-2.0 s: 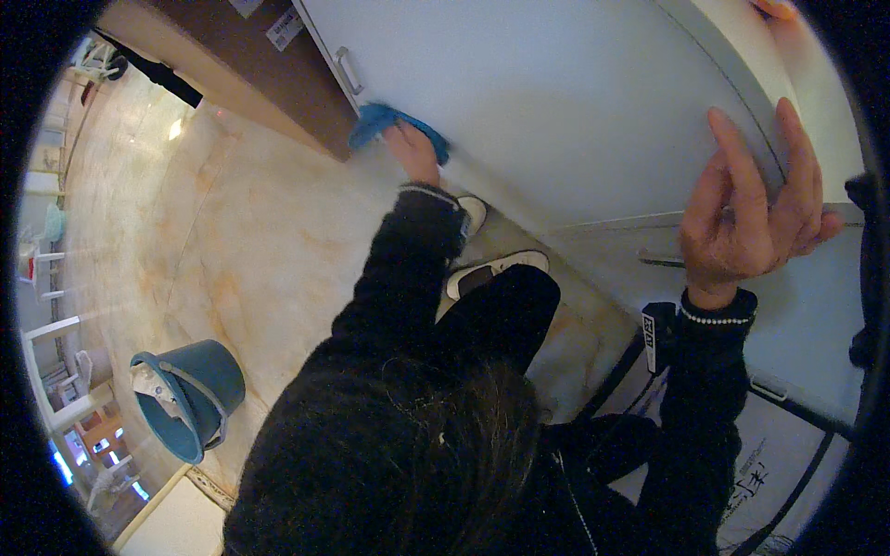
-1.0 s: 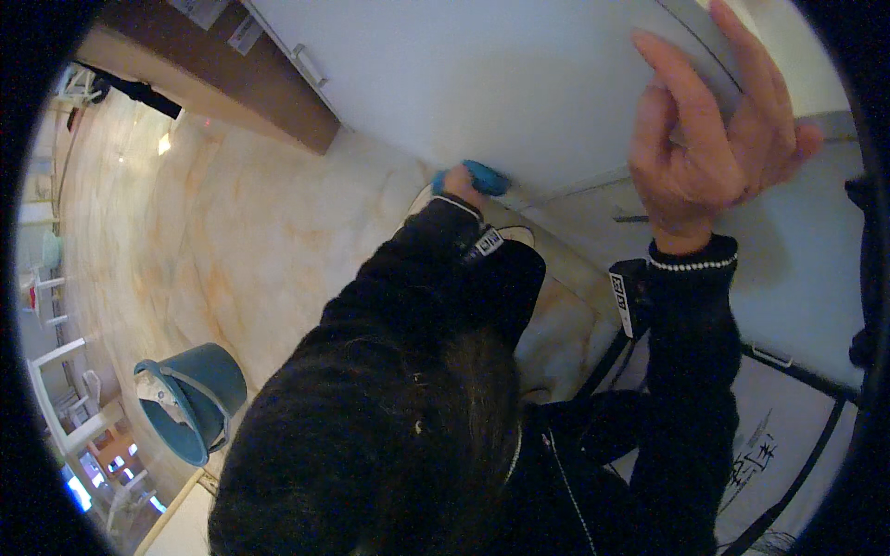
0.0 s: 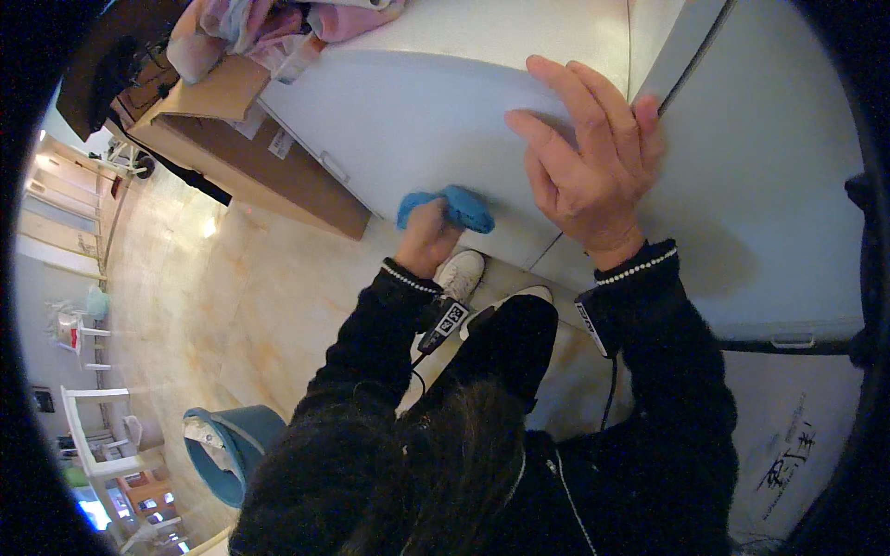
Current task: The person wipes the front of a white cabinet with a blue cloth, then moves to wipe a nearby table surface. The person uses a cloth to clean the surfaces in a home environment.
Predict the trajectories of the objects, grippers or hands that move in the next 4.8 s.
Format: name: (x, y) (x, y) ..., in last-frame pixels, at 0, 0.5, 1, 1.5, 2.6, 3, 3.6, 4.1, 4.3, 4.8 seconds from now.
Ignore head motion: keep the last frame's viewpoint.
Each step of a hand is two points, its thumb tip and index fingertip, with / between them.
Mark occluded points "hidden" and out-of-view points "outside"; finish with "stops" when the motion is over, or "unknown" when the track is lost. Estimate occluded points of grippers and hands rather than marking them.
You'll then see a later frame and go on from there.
blue cleaning cloth: (448, 208) (282, 119) (504, 197) (292, 128) (575, 29) (464, 4) (664, 51) (613, 167) (714, 19) (851, 221)
left hand: (458, 200)/(469, 205) (292, 118)/(287, 112) (544, 178)/(532, 132) (309, 121)/(308, 117) (525, 51)/(522, 37) (448, 26)/(445, 15) (676, 124)/outside (591, 186)/(605, 145) (696, 55)/(697, 37) (820, 235)/(837, 228)
right hand: (549, 134)/(521, 125) (544, 134)/(521, 128) (540, 172)/(523, 100) (537, 178)/(525, 88) (630, 185)/(625, 152) (630, 190)/(630, 156) (710, 263)/(705, 229) (699, 288)/(701, 265) (706, 290)/(708, 269) (750, 306)/(751, 276)

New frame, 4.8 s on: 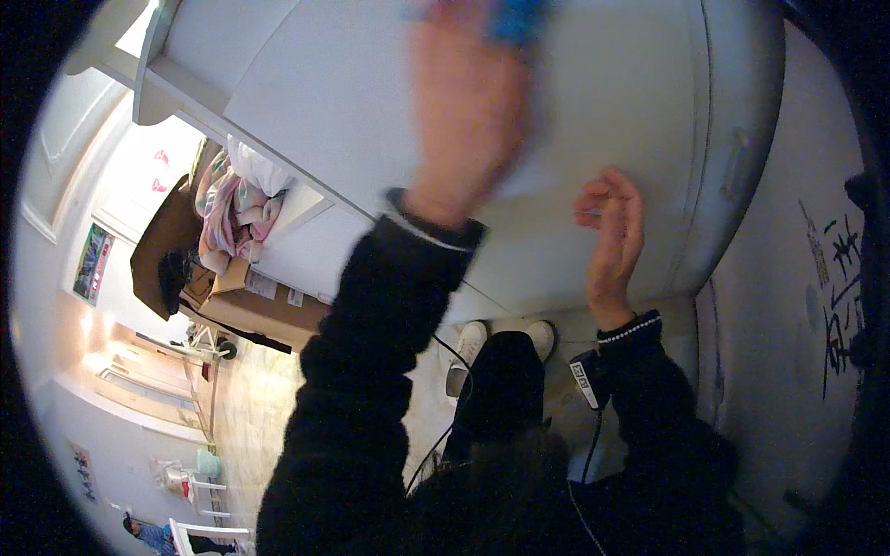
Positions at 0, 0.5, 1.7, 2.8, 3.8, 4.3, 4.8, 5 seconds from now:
blue cleaning cloth: (512, 19) (263, 91) (554, 107) (629, 265) (600, 294) (646, 295) (667, 183) (664, 136)
left hand: (512, 78)/(505, 51) (303, 104)/(267, 69) (541, 158)/(545, 149) (608, 302)/(625, 286) (582, 311)/(583, 311) (624, 300)/(635, 293) (613, 258)/(624, 216) (601, 269)/(620, 240)
right hand: (614, 199)/(603, 173) (629, 203)/(614, 183) (662, 221)/(641, 220) (645, 267)/(627, 262) (597, 291)/(593, 291) (649, 275)/(637, 270) (628, 229)/(662, 189) (637, 170)/(664, 115)

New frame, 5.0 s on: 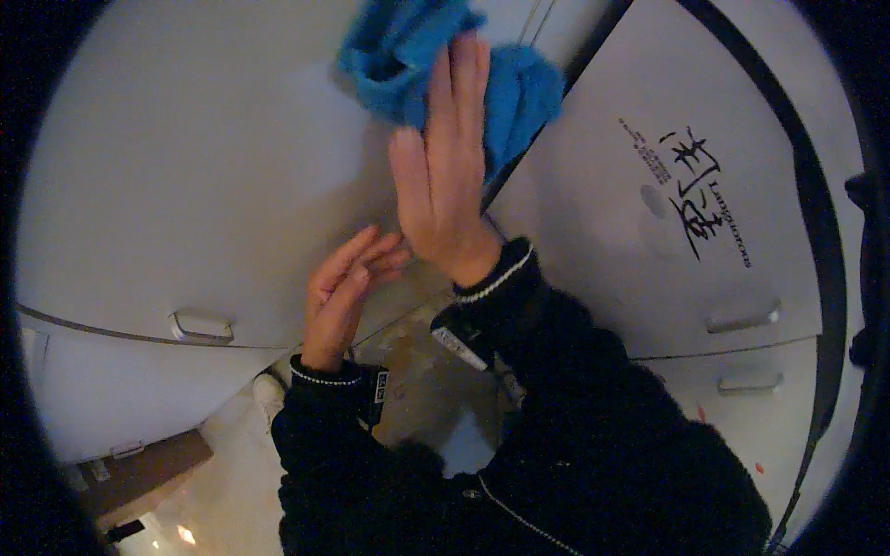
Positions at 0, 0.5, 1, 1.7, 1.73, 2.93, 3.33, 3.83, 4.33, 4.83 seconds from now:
blue cleaning cloth: (445, 72) (484, 43) (453, 192) (369, 323) (365, 327) (426, 505) (339, 540) outside hidden hidden
left hand: (373, 265)/(382, 220) (369, 264)/(384, 239) (371, 270)/(381, 254) (339, 365)/(351, 353) (332, 366)/(344, 354) (389, 487)/(379, 468) (254, 501)/(279, 482) outside unknown
right hand: (406, 125)/(443, 45) (444, 76)/(469, 21) (460, 210)/(449, 181) (405, 336)/(389, 319) (398, 342)/(384, 324) (427, 499)/(433, 492) (360, 546)/(363, 536) outside unknown

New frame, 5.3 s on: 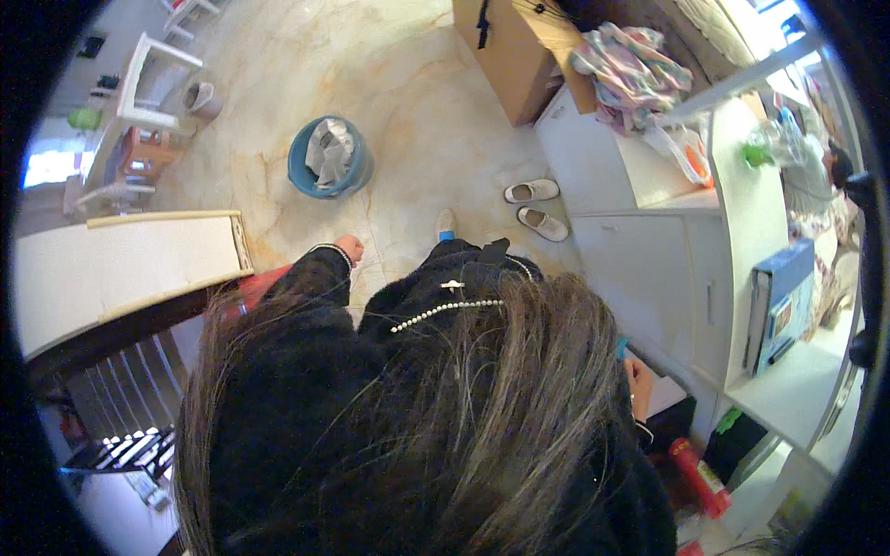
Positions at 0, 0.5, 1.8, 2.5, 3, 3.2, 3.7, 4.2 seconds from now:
blue cleaning cloth: (622, 349) (613, 258) (522, 112) (412, 139) (368, 137) (347, 141) (399, 109) (370, 59)
left hand: (362, 249)/(361, 253) (373, 220)/(378, 218) (331, 306)/(335, 300) (262, 300)/(265, 295) (273, 307)/(278, 304) (269, 309)/(273, 308) (235, 238)/(239, 234) (244, 231)/(249, 229)
right hand: (627, 359)/(626, 367) (631, 258)/(634, 264) (513, 93)/(527, 99) (404, 121)/(420, 123) (358, 117)/(372, 119) (340, 118)/(353, 120) (395, 86)/(407, 92) (364, 41)/(376, 45)

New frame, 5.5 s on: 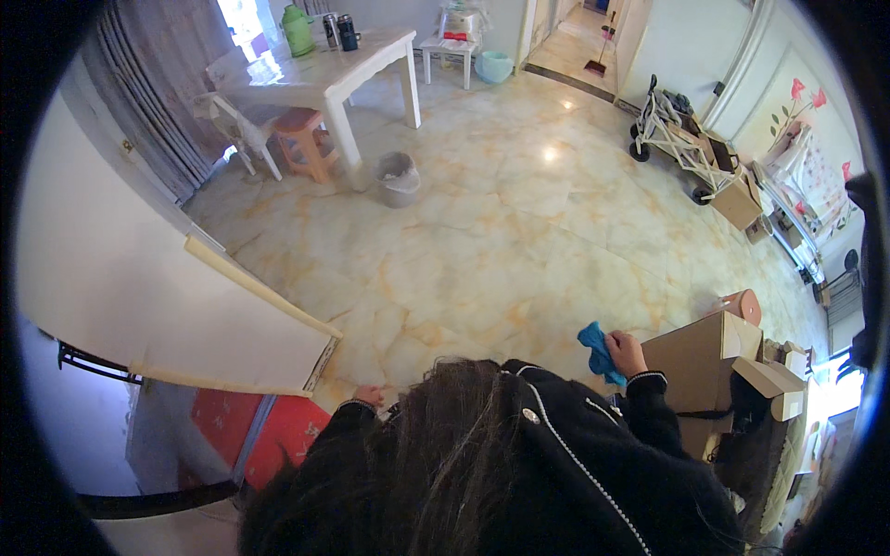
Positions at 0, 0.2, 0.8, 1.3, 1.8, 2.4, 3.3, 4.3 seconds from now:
blue cleaning cloth: (599, 352) (608, 351) (597, 190) (498, 161) (386, 112) (337, 94) (307, 82) (310, 79)
left hand: (380, 392)/(385, 394) (381, 406)/(384, 408) (401, 339)/(401, 339) (386, 352)/(387, 359) (332, 186)/(329, 178) (332, 103)/(330, 102) (320, 89)/(322, 84) (315, 89)/(318, 81)
right hand: (609, 339)/(609, 342) (615, 335)/(616, 339) (609, 196)/(605, 198) (512, 129)/(504, 136) (400, 91)/(396, 98) (343, 83)/(339, 91) (319, 88)/(320, 77) (322, 83)/(324, 72)

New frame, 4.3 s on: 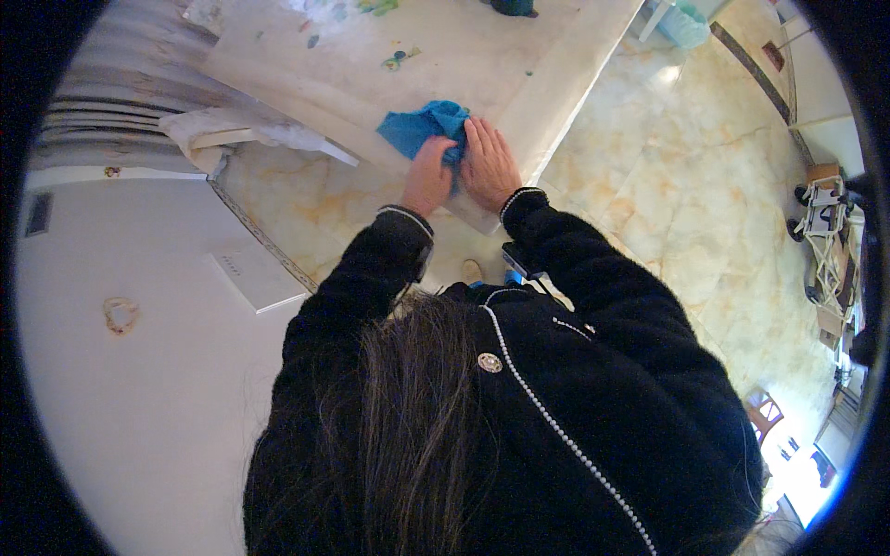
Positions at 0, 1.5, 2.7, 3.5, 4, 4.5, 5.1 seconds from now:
blue cleaning cloth: (426, 128) (464, 95) (498, 94) (465, 80) outside (285, 67) (425, 119)
left hand: (446, 167)/(452, 141) (447, 120)/(470, 113) (466, 121)/(493, 117) (450, 117)/(470, 104) (412, 15)/(423, 6) (303, 82)/(305, 68) (401, 157)/(419, 143)
right hand: (467, 159)/(471, 122) (477, 168)/(475, 134) (472, 168)/(470, 140) (476, 171)/(471, 141) (488, 175)/(480, 147) (492, 170)/(482, 141) (485, 153)/(493, 124)

